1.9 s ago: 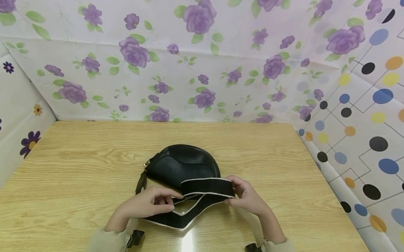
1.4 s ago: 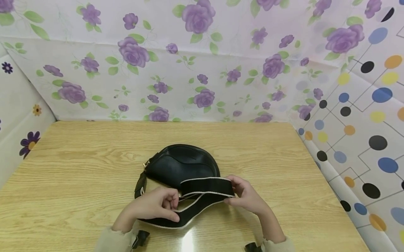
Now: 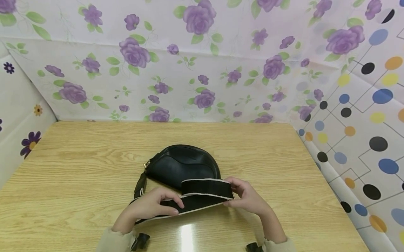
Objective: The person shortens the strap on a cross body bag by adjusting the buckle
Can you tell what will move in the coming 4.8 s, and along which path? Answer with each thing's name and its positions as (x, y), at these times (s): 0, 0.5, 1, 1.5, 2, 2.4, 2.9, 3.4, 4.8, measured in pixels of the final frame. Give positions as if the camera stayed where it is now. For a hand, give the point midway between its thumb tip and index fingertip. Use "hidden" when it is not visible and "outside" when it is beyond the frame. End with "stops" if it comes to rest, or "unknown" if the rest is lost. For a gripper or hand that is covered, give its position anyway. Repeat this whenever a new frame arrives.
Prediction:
black bag strap with white edging: (194, 202) (192, 202) (190, 203) (189, 203) (188, 204) (187, 204) (185, 205) (184, 204) (181, 205)
left hand: (180, 207) (176, 208) (172, 208) (169, 209) (166, 209) (163, 210) (160, 211) (158, 211) (147, 214)

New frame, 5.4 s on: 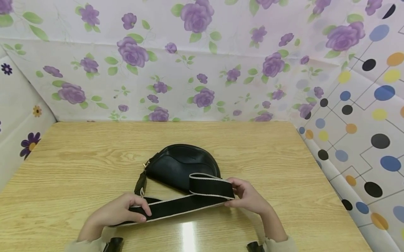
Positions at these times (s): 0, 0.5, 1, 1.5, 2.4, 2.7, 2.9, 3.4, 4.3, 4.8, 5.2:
black bag strap with white edging: (181, 205) (182, 207) (188, 206) (192, 205) (192, 204) (190, 204) (190, 204) (187, 204) (182, 204) stops
left hand: (147, 215) (159, 216) (176, 212) (184, 209) (181, 203) (179, 204) (177, 203) (173, 204) (161, 205) (156, 206) (152, 207)

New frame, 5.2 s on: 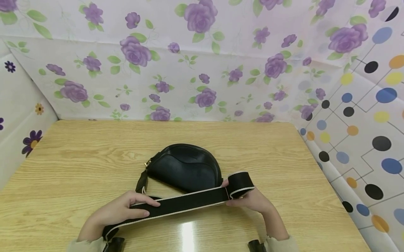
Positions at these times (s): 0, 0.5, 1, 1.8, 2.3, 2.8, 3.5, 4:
black bag strap with white edging: (181, 204) (180, 204) (179, 207) (181, 213) (186, 214) (195, 210) (195, 206) (192, 208)
left hand: (153, 206) (147, 207) (153, 210) (169, 213) (178, 214) (188, 213) (196, 202) (191, 204)

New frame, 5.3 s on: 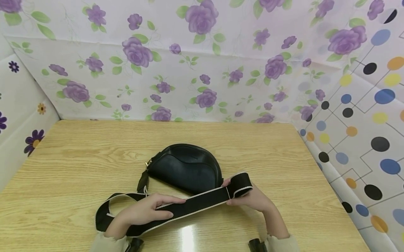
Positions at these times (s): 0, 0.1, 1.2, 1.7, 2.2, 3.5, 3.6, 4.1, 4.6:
black bag strap with white edging: (182, 209) (182, 209) (177, 207) (176, 207) (174, 206) (171, 206) stops
left hand: (178, 205) (178, 205) (164, 206) (158, 206) (152, 207) (143, 207) (142, 207) (139, 207) (135, 208)

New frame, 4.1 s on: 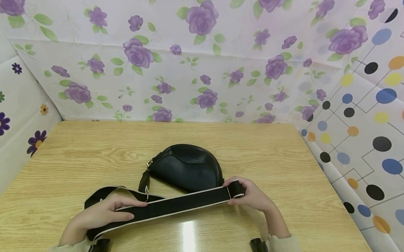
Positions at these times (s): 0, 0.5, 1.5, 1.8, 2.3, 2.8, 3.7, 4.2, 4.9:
black bag strap with white edging: (170, 206) (171, 206) (170, 212) (170, 213) (171, 217) (175, 221) (180, 219) (177, 212) (173, 211)
left hand: (140, 206) (136, 207) (150, 213) (156, 211) (158, 216) (162, 221) (173, 218) (165, 214) (157, 213)

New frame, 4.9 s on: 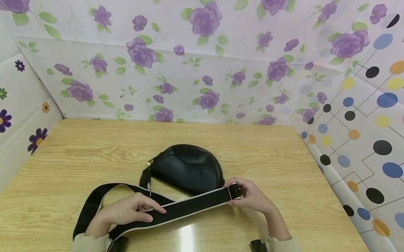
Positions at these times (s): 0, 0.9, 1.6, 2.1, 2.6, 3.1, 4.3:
black bag strap with white edging: (174, 211) (172, 210) (170, 211) (168, 210) (167, 210) (166, 210) (163, 217)
left hand: (158, 213) (154, 213) (149, 213) (145, 214) (143, 214) (143, 213) (142, 216)
right hand: (223, 193) (223, 193) (223, 193) (224, 193) (223, 193) (222, 193) (220, 215)

